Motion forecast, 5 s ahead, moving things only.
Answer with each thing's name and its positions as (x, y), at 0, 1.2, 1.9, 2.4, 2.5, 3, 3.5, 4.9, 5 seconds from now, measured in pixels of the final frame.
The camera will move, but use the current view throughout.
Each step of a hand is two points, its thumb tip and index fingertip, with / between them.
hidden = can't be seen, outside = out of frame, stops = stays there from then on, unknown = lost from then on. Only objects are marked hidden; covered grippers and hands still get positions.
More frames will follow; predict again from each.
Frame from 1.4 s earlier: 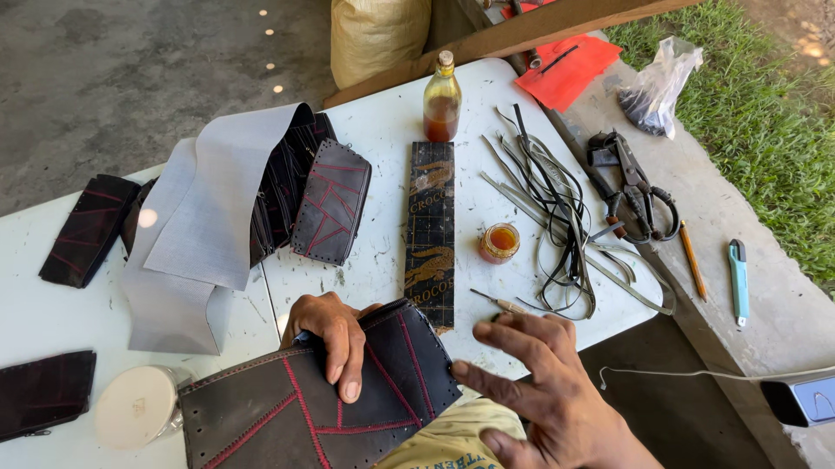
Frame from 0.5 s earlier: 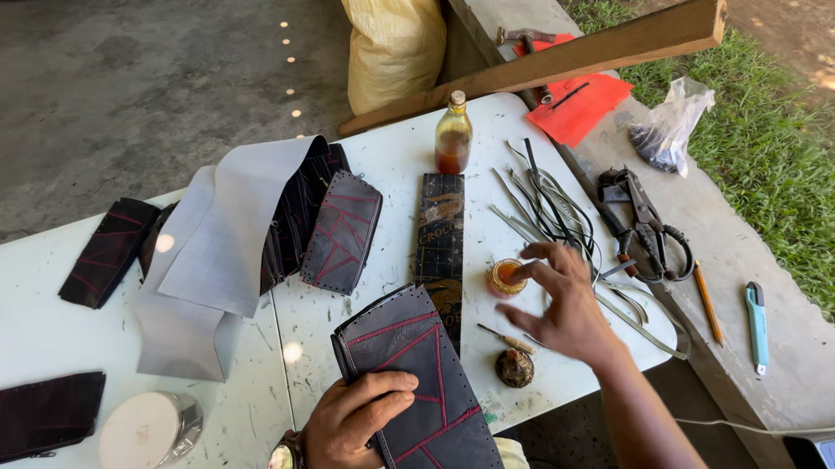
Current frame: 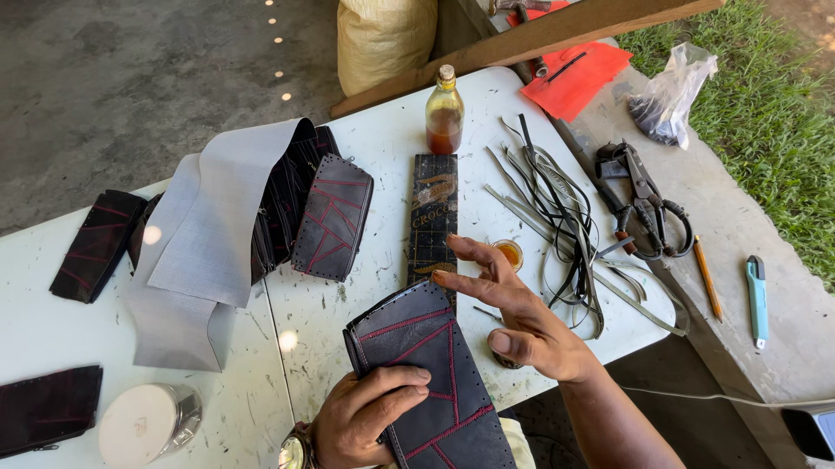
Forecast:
black leather wallet with red stitching: (428, 387) (417, 384) (433, 372) (437, 376) (433, 376) (397, 361) (372, 347) (384, 340) (384, 341)
left hand: (425, 446)/(418, 388) (382, 416)/(409, 402) (426, 429)/(427, 412) (437, 437)/(431, 414) (436, 439)/(427, 413) (419, 404)/(402, 383) (390, 414)/(392, 402) (426, 418)/(408, 400) (424, 419)/(408, 400)
right hand: (495, 347)/(442, 284) (498, 280)/(508, 256) (536, 340)/(484, 291) (487, 347)/(448, 291) (487, 355)/(452, 300) (497, 400)/(470, 338) (523, 272)/(515, 253) (484, 362)/(449, 300) (481, 355)/(449, 293)

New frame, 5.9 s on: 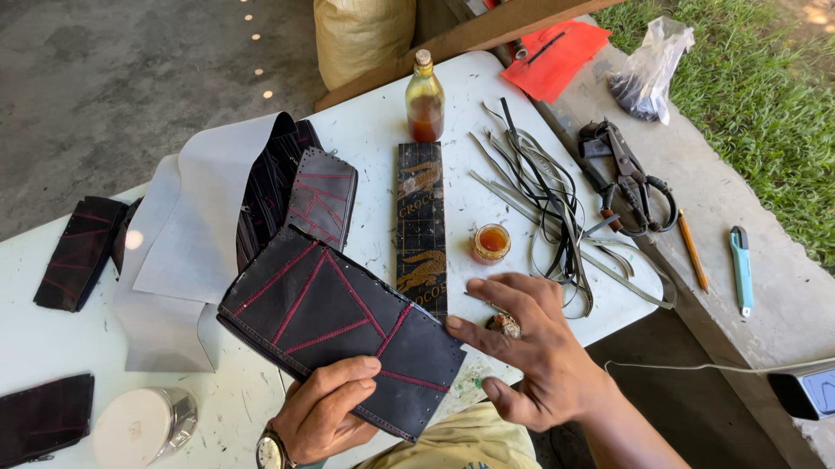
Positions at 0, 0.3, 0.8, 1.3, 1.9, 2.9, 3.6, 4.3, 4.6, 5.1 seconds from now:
black leather wallet with red stitching: (342, 331) (338, 318) (349, 306) (345, 303) (322, 294) (349, 283) stops
left hand: (385, 400)/(365, 380) (379, 371)/(373, 360) (386, 361)/(378, 348) (386, 359)/(373, 343) (382, 343)/(369, 329) (412, 339)/(384, 320) (412, 330)/(384, 313) stops
right hand: (486, 384)/(457, 326) (506, 267)/(499, 244) (487, 312)/(459, 274) (491, 352)/(463, 299) (481, 266)/(490, 243) (500, 363)/(473, 299) (474, 383)/(462, 304) (449, 387)/(430, 341) (464, 392)/(435, 355) (464, 369)/(446, 317)

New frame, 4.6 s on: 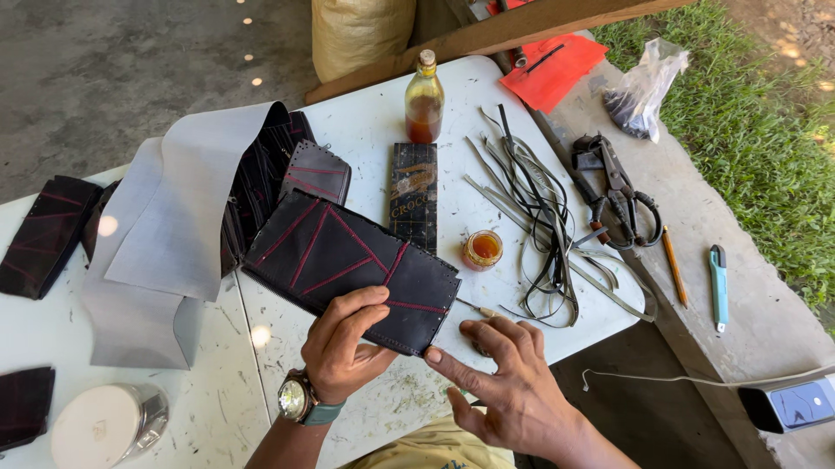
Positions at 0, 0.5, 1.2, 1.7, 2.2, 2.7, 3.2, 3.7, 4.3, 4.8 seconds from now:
black leather wallet with red stitching: (351, 272) (350, 272) (354, 272) (374, 327) (347, 353) (400, 392) (406, 399) (395, 394) (387, 388) (379, 385)
left hand: (406, 327)/(383, 305) (408, 329)/(385, 307) (409, 325)/(388, 304) (333, 352)/(344, 319) (336, 318)/(338, 291) (414, 363)/(433, 340) (419, 370)/(436, 344) (412, 360)/(428, 331) (398, 348)/(410, 320) (389, 342)/(395, 312)
right hand: (457, 394)/(433, 356) (459, 371)/(448, 318) (453, 388)/(443, 357) (490, 278)/(493, 247) (500, 292)/(500, 260) (508, 344)/(469, 319) (490, 348)/(455, 314) (500, 359)/(468, 319) (494, 372)/(474, 326) (506, 307)/(506, 277)

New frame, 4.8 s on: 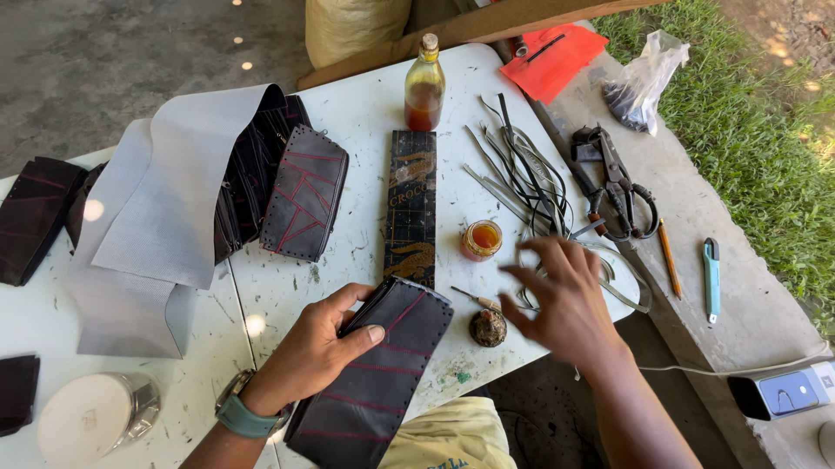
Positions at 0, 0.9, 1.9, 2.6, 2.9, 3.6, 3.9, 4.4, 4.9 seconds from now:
black leather wallet with red stitching: (370, 377) (393, 365) (375, 353) (389, 333) (399, 339) (399, 332) (392, 324) (364, 309) (344, 290)
left hand: (381, 332)/(386, 302) (389, 344)/(390, 302) (361, 339)/(369, 291) (383, 345)/(386, 314) (392, 343)/(397, 309) (394, 338)/(397, 301) (388, 333)/(390, 297) (364, 323)/(360, 286) (375, 331)/(371, 309)
right hand: (499, 297)/(499, 267) (475, 339)/(443, 276) (465, 361)/(447, 314) (490, 279)/(496, 246) (514, 326)/(491, 283) (481, 359)/(452, 321) (483, 383)/(457, 346) (477, 386)/(448, 331) (491, 260)/(490, 245)

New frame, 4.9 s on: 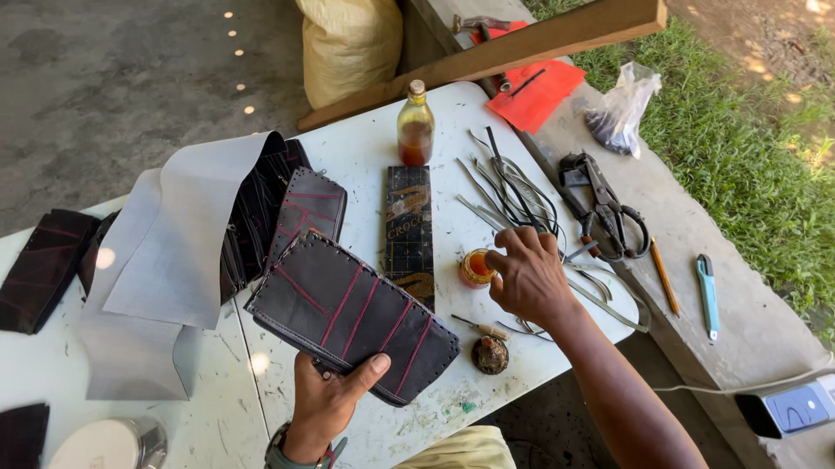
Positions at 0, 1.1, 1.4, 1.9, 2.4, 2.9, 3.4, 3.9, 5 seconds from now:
black leather wallet with red stitching: (350, 317) (329, 298) (333, 292) (334, 290) (326, 288) (326, 283) (329, 281) (336, 278) (365, 274)
left hand: (381, 356)/(376, 334) (363, 339)/(357, 327) (367, 331)/(360, 333) (368, 323)/(363, 323) (364, 324)/(359, 317) (367, 320)/(362, 314) (366, 318)/(362, 319) (370, 307)/(352, 295) (375, 300)/(380, 274)
right hand: (495, 280)/(493, 265) (481, 383)/(464, 330) (463, 364)/(453, 313) (445, 387)/(425, 344) (490, 281)/(490, 260) (468, 383)/(448, 302) (455, 383)/(437, 319) (456, 377)/(425, 343) (462, 342)/(435, 309)

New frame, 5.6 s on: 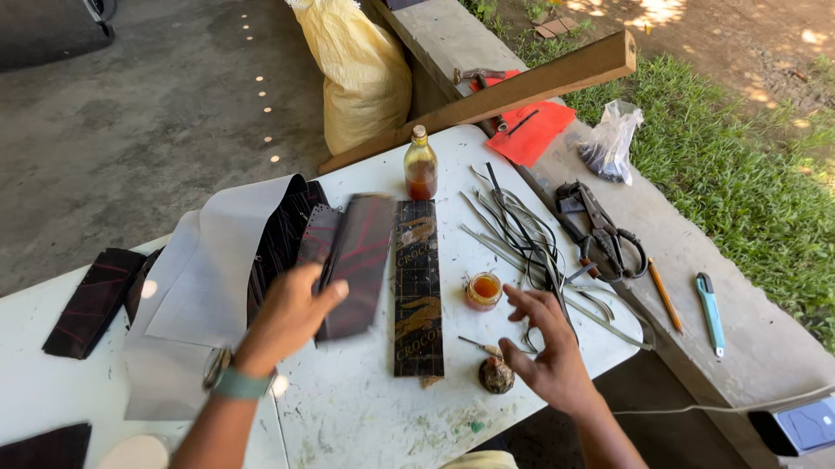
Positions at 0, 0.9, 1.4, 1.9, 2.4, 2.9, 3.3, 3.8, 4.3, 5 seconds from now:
black leather wallet with red stitching: (356, 266) (430, 190) (410, 216) (410, 216) (437, 186) (441, 187) (440, 204) (442, 195) (441, 191) (426, 192)
left hand: (345, 285)/(338, 277) (411, 189)/(406, 180) (335, 235)/(311, 208) (382, 257)/(392, 237) (402, 188)/(407, 183) (403, 179)/(405, 172) (400, 217)/(404, 187) (418, 186)/(417, 186) (412, 181)/(413, 181) (374, 213)/(373, 193)
right hand: (498, 345)/(503, 288) (506, 361)/(507, 326) (504, 366)/(499, 332) (509, 364)/(502, 321) (519, 353)/(512, 327) (522, 355)/(516, 331) stops

